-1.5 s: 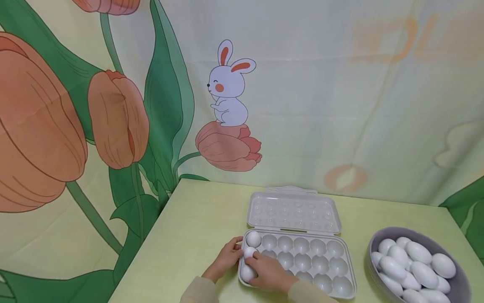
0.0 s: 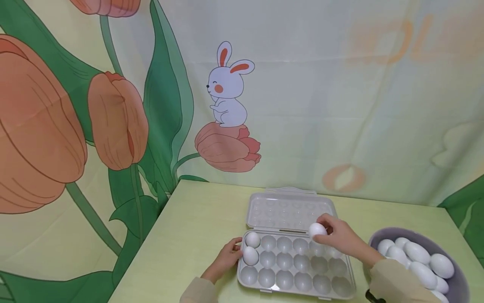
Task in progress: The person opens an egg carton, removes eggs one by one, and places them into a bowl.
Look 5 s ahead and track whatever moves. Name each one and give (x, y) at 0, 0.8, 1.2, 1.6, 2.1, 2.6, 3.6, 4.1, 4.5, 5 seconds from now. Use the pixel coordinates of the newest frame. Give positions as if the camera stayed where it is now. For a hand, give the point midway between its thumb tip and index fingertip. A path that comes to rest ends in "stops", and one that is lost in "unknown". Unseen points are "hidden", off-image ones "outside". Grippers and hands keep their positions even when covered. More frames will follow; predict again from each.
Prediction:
white egg: (318, 231) (381, 243) (398, 254) (410, 269) (409, 278) (407, 279) (410, 282) stops
right hand: (302, 223) (355, 232) (372, 242) (383, 254) (386, 264) (383, 265) (371, 248) (327, 229) (283, 232) (260, 242)

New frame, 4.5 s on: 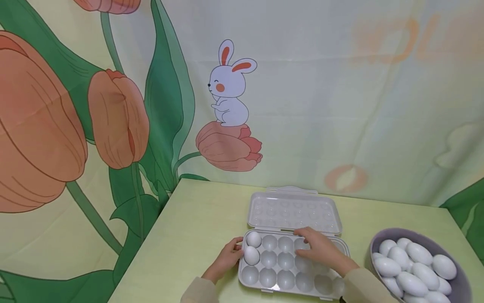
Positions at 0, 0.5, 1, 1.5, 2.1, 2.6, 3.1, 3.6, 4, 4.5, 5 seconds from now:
white egg: (252, 256) (252, 256) (252, 256) (251, 255) (252, 255) (259, 243) (291, 225) (334, 218) (363, 223) (381, 232) (383, 238)
right hand: (284, 232) (261, 241) (248, 246) (244, 243) (244, 243) (252, 232) (278, 217) (315, 210) (340, 213) (356, 221) (361, 226)

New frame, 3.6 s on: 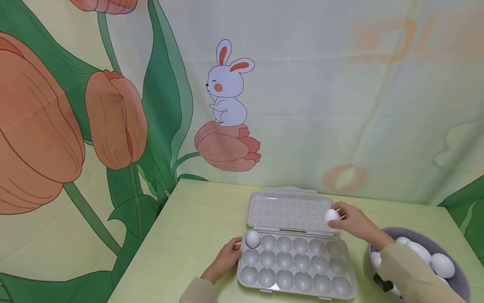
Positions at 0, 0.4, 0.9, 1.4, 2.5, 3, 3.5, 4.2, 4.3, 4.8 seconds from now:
white egg: (333, 217) (362, 222) (379, 232) (382, 237) (383, 242) stops
right hand: (314, 210) (339, 213) (355, 220) (360, 225) (360, 231) (357, 225) (319, 215) (260, 231) (256, 230) (248, 227)

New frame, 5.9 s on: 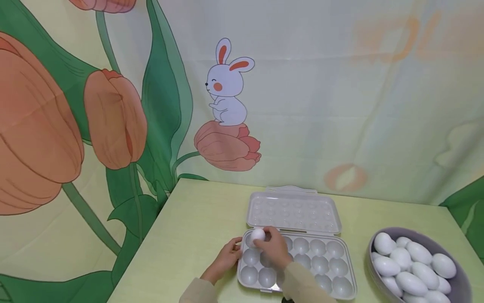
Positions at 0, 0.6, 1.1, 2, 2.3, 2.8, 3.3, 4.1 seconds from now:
white egg: (258, 236) (271, 245) (307, 227) (393, 217) (404, 223) (401, 231) (397, 234) (397, 235)
right hand: (251, 226) (263, 234) (293, 219) (367, 206) (378, 210) (378, 218) (375, 222) (372, 222)

